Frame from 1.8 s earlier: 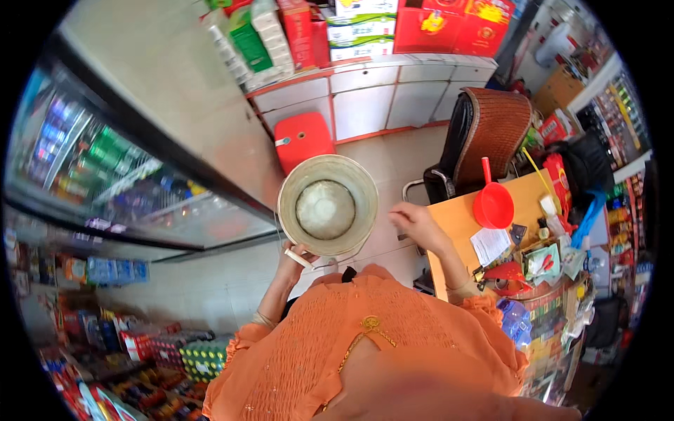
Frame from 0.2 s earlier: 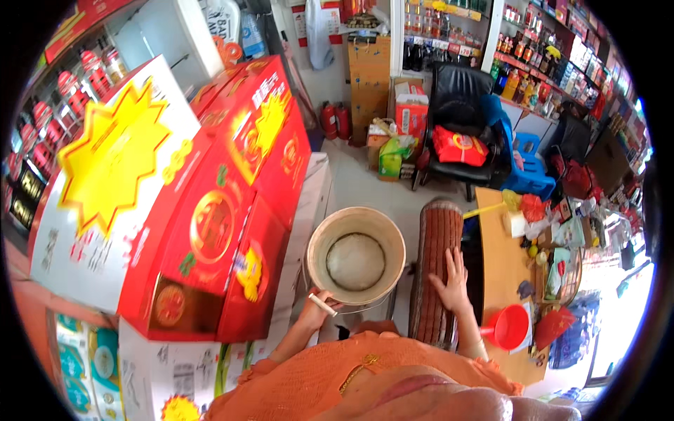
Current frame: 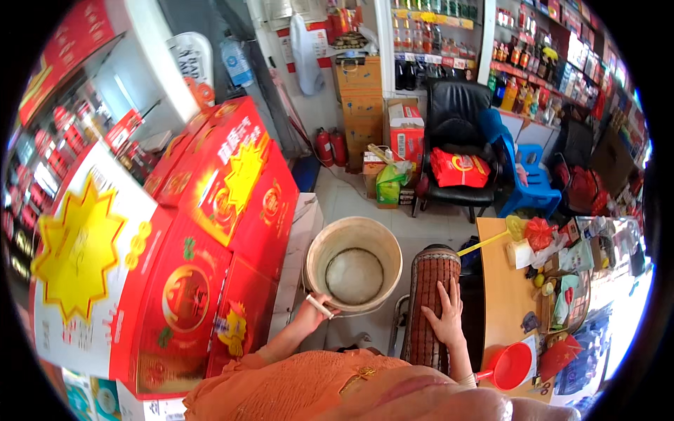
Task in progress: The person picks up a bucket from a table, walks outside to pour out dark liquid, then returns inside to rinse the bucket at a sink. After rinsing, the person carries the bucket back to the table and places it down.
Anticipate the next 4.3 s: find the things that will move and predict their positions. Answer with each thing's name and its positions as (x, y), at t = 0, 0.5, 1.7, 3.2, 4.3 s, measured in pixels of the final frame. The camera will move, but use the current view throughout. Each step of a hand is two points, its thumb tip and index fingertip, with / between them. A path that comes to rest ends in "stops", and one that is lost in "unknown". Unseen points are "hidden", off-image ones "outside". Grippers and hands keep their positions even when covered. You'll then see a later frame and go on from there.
white plastic bucket: (354, 265) (373, 199) (315, 134) (208, 125) (163, 124)
left hand: (327, 296)/(329, 293) (352, 221)/(352, 224) (314, 151)/(316, 152) (217, 127)/(215, 130) (163, 125)/(163, 132)
right hand: (426, 310)/(442, 283) (437, 275)/(455, 257) (392, 143)/(395, 145) (249, 122)/(252, 124) (172, 121)/(174, 126)

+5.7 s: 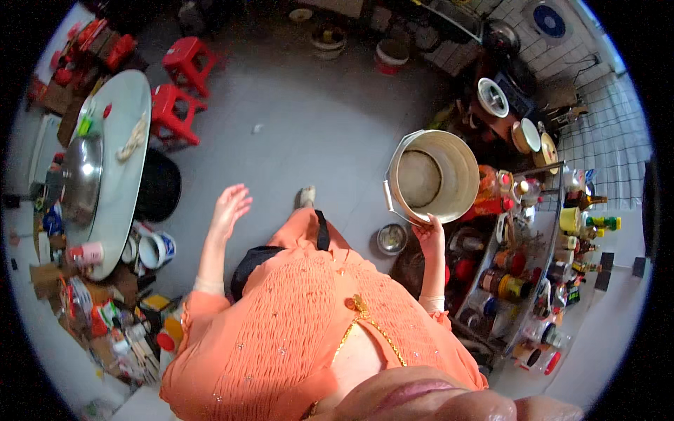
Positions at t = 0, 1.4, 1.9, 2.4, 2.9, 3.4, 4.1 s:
white plastic bucket: (433, 178) (480, 14) (460, 15) (458, 21) stops
left hand: (243, 190)/(244, 185) outside outside outside outside outside outside/(431, 0)
right hand: (432, 215)/(423, 214) (485, 24)/(478, 26) (470, 21)/(464, 27) (464, 27)/(456, 34) (463, 27)/(459, 35) (457, 42)/(454, 49) (452, 45)/(449, 51)

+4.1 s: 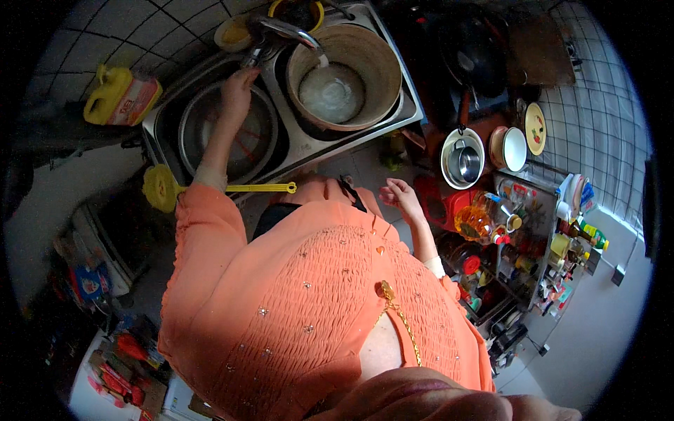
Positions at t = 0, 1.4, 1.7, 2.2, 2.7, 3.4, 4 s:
white plastic bucket: (343, 78) (343, 78) (343, 78) (359, 77) (385, 59) (407, 187) (260, 234)
left hand: (247, 77)/(255, 71) (257, 83)/(250, 89) (268, 72)/(260, 75) (189, 227)/(187, 217) (254, 309)/(250, 303) (256, 284)/(254, 277) (263, 319)/(260, 313)
right hand: (391, 182)/(387, 180) (407, 182)/(404, 181) (403, 141)/(405, 133) (405, 104)/(408, 92) (440, 68)/(435, 56) (461, 186)/(463, 174) (294, 235)/(295, 226)

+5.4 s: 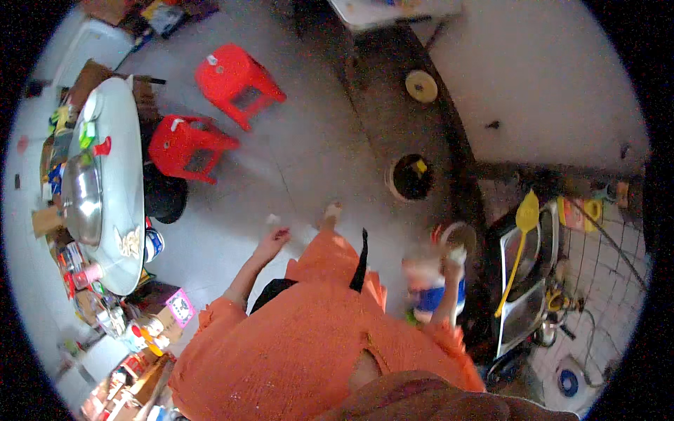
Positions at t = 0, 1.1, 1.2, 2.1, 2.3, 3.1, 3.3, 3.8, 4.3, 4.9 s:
white plastic bucket: (432, 286) (475, 240) (503, 277) (532, 362) (539, 338) (522, 319) stops
left hand: (290, 235)/(288, 230) (344, 221)/(342, 207) (361, 228)/(359, 212) (508, 289)/(508, 284) (520, 283)/(519, 281) (539, 287)/(542, 284) (540, 278)/(539, 278) (541, 275)/(541, 276) (526, 281)/(524, 277) (529, 309)/(529, 309)
right hand: (443, 264)/(443, 271) (491, 286)/(487, 278) (507, 324)/(505, 309) (538, 370)/(530, 372) (542, 352)/(535, 353) (505, 341)/(499, 336) (495, 353)/(492, 350) (455, 354)/(450, 351) (419, 345)/(415, 346) (491, 356)/(486, 355)

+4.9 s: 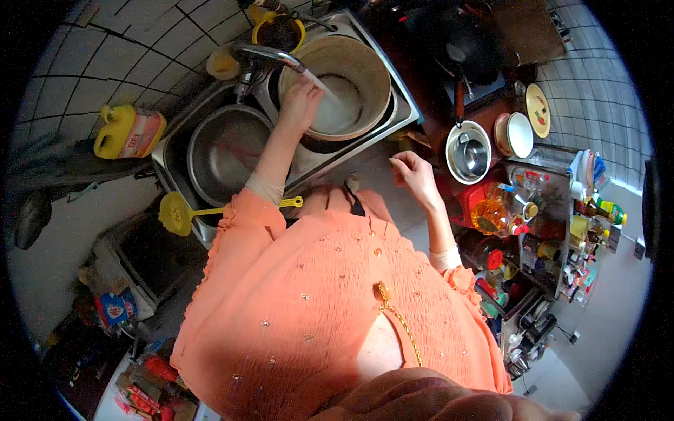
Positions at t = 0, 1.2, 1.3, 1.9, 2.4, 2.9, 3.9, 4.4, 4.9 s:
left hand: (312, 83)/(315, 79) (324, 83)/(329, 83) (312, 86)/(319, 86) (259, 135)/(247, 126) (248, 116)/(232, 105) (254, 118)/(246, 97) (284, 76)/(304, 77) (293, 71)/(305, 66) (271, 68)/(280, 62)
right hand: (394, 158)/(395, 161) (338, 101)/(339, 87) (353, 106)/(354, 90) (358, 133)/(353, 123) (405, 256)/(408, 254) (398, 263)/(397, 263) (397, 254)/(396, 256) (394, 262)/(392, 263) (413, 246)/(412, 246)

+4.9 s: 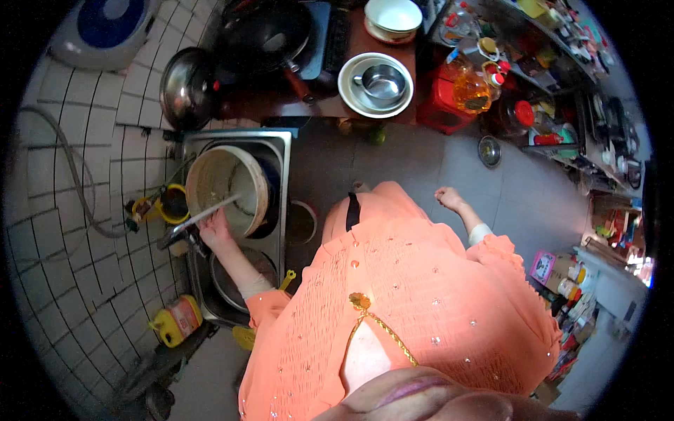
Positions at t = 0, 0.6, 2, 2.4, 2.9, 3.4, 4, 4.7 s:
white plastic bucket: (229, 192) (230, 194) (351, 233) hidden hidden hidden hidden hidden
left hand: (198, 219)/(200, 207) (209, 197)/(216, 196) (493, 201)/(491, 186) (525, 194)/(523, 183) (558, 195)/(554, 186) (575, 199)/(571, 189) (589, 192)/(585, 183) (597, 191)/(593, 183)
right hand: (435, 194)/(435, 194) (439, 242)/(439, 242) (481, 266)/(480, 264) (482, 278)/(480, 279) (500, 283)/(499, 287) (537, 271)/(536, 270) (562, 247)/(561, 247) (572, 248)/(569, 251)

